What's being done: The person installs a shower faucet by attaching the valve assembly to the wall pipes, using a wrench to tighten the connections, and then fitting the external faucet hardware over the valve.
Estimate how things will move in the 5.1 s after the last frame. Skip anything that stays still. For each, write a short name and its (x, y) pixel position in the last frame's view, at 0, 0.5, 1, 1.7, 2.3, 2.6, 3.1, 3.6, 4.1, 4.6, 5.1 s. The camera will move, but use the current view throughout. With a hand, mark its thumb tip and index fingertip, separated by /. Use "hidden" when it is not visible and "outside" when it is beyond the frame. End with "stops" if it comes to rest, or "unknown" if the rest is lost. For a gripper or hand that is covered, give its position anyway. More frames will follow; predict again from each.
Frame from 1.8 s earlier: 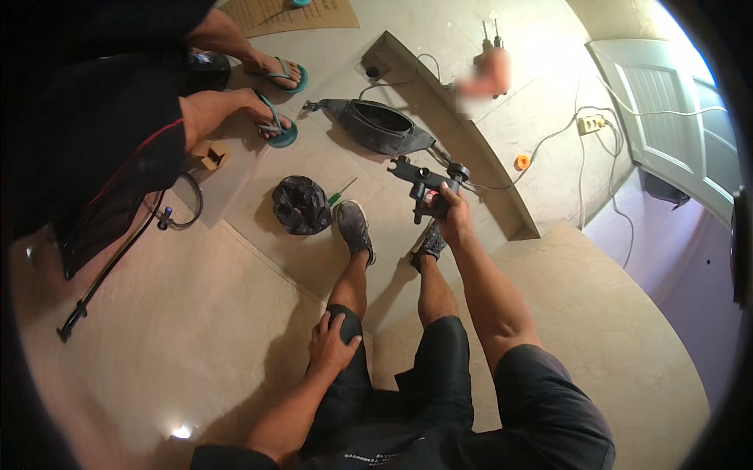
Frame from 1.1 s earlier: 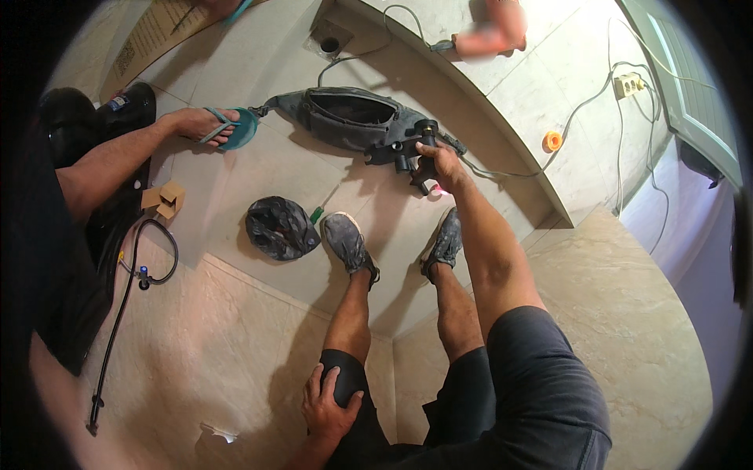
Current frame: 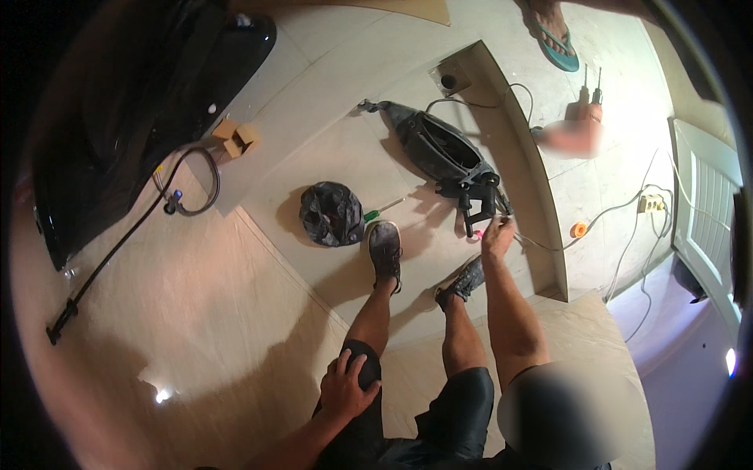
black open-end wrench: hidden hidden hidden hidden (363, 249) (316, 318) (248, 454) outside outside outside outside
left hand: (378, 385)/(364, 360) (373, 377)/(359, 351) (378, 377)/(363, 351) (382, 391)/(365, 367) (394, 387)/(375, 364) (405, 377)/(384, 360) (282, 467)/(291, 459) outside stops
right hand: (496, 213)/(497, 219) (443, 354)/(455, 336) (431, 396)/(455, 365) (347, 216)/(352, 213) (350, 241)/(356, 245) (331, 336)/(343, 332) outside/(283, 466) outside outside outside outside

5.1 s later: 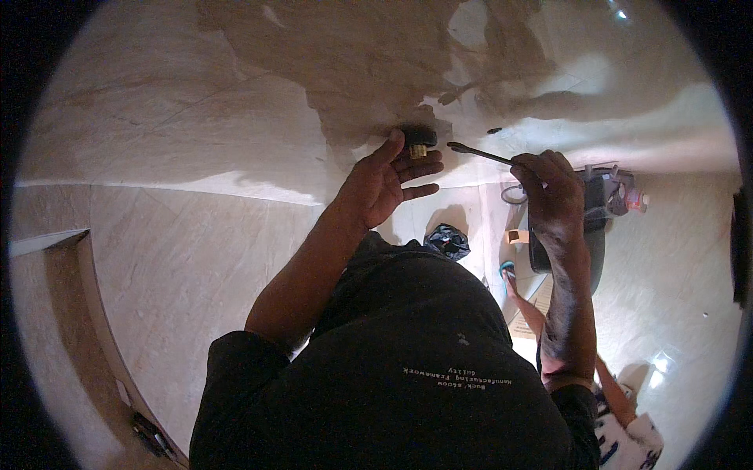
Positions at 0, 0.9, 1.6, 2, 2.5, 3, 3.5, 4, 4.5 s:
black open-end wrench: (485, 154) (470, 170) (421, 153) (459, 149) (505, 152) (484, 129) (469, 133) stops
left hand: (395, 132)/(423, 140) (395, 140)/(421, 148) (358, 147)/(387, 160) (383, 140)/(414, 141) (418, 115)/(436, 120) (411, 121)/(427, 133) (410, 122)/(424, 136) (417, 127)/(428, 142) (413, 130)/(429, 137)
right hand: (519, 168)/(520, 164) (506, 187)/(508, 180) (469, 159)/(469, 150) (497, 159)/(499, 153) (535, 167)/(532, 166) (516, 141)/(514, 134) (498, 141)/(495, 138) (503, 144)/(500, 141) (506, 140)/(503, 134)

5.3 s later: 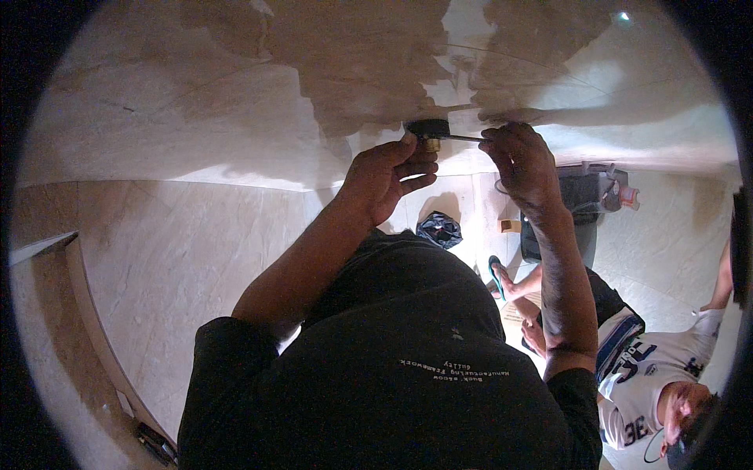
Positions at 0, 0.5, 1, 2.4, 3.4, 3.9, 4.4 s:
black open-end wrench: (464, 137) (460, 136) (468, 139) (471, 193) (477, 184) (461, 212) (454, 254)
left hand: (407, 135)/(423, 143) (404, 134)/(418, 143) (402, 136)/(417, 145) (395, 135)/(420, 146) (393, 131)/(416, 146) stops
right hand: (490, 147)/(490, 139) (484, 145)/(482, 139) (495, 148)/(495, 142) (481, 203)/(479, 202) (490, 199)/(489, 194) (472, 222)/(472, 219) (456, 257)/(457, 260)

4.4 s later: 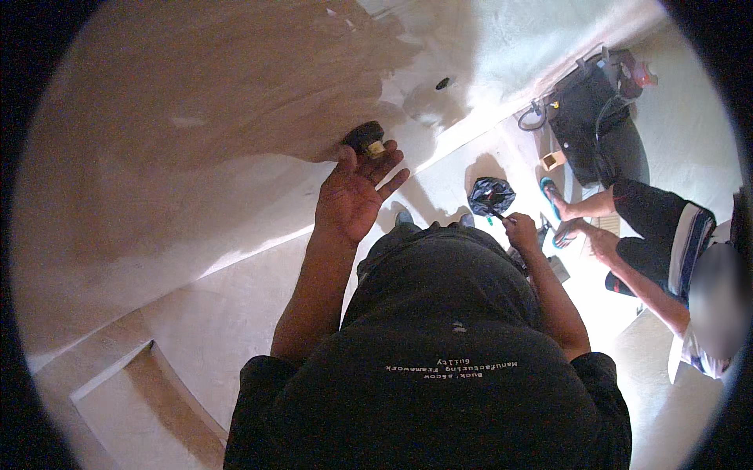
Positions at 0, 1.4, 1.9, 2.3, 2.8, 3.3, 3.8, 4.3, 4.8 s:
black open-end wrench: (501, 217) (515, 233) (503, 203) (425, 134) (400, 128) (397, 130) (396, 134) (394, 139) (396, 149)
brass pipe connector with black flange: (369, 143) (369, 143) (369, 143) (369, 143) (369, 143) (369, 143) (357, 161) (358, 165) (366, 168)
left hand: (344, 148)/(374, 141) (331, 153)/(361, 142) (334, 152)/(370, 143) (346, 148)/(366, 143) (349, 146)/(371, 143) (340, 153)/(369, 145) (336, 158)/(360, 152) (337, 162)/(357, 156) (337, 170)/(359, 164)
right hand: (504, 220)/(507, 222) (515, 238)/(515, 243) (505, 207)/(504, 205) (457, 138)/(451, 129) (432, 125)/(425, 117) (425, 122)/(419, 117) (421, 128)/(418, 121) (416, 136)/(421, 130) (411, 147)/(419, 142)

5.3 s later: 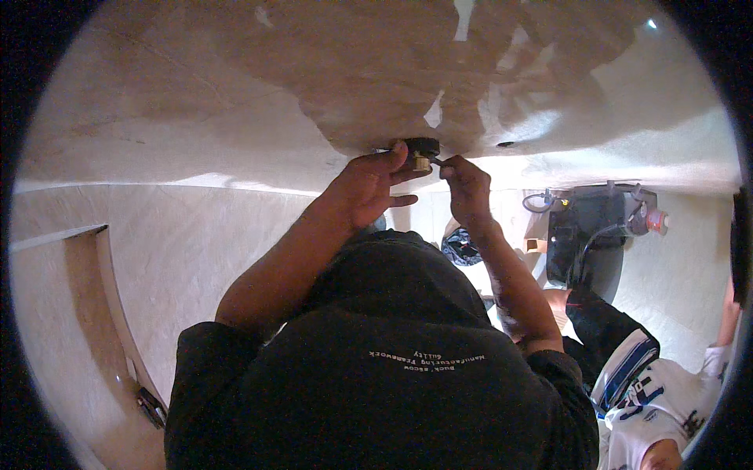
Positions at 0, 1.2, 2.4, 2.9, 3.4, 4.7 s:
black open-end wrench: (439, 162) (424, 165) (407, 175) (402, 174) (399, 169) (390, 163)
left hand: (397, 139)/(416, 149) (396, 142)/(413, 149) (400, 206)/(402, 180) (397, 199)/(411, 185) (388, 202)/(388, 195) (371, 169)/(382, 174)
right hand: (443, 168)/(442, 170) (421, 168)/(421, 164) (405, 170)/(414, 163) (403, 173)/(402, 169) (388, 173)/(373, 172) (381, 173)/(377, 174)

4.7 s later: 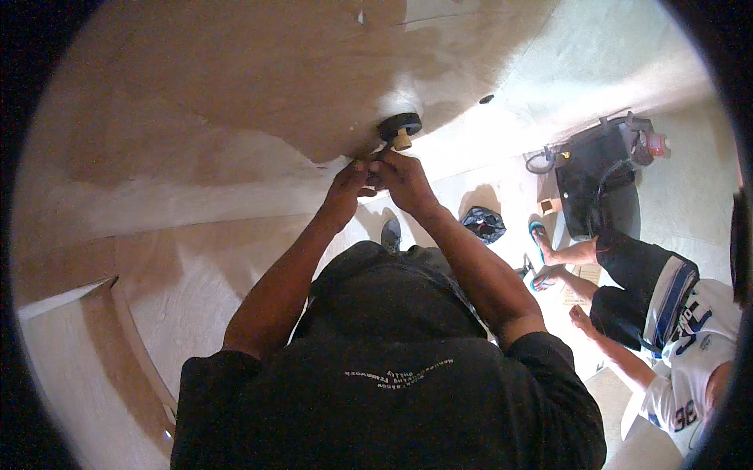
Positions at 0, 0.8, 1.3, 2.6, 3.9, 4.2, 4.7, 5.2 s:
black open-end wrench: (381, 154) (456, 145) (463, 124) (390, 166) (437, 137) (420, 127) (436, 121) (439, 121)
left hand: (363, 165)/(376, 168) (381, 135)/(405, 138) (377, 129)/(411, 132) (372, 132)/(392, 141) (386, 130)/(402, 138) (388, 131)/(404, 137) (392, 130)/(405, 138) (400, 132)/(412, 141)
right hand: (374, 166)/(372, 168) (435, 146)/(440, 136) (444, 129)/(448, 120) (390, 173)/(376, 167) (461, 142)/(460, 135) (440, 134)/(449, 125) (456, 108)/(458, 103) (456, 105)/(467, 102)

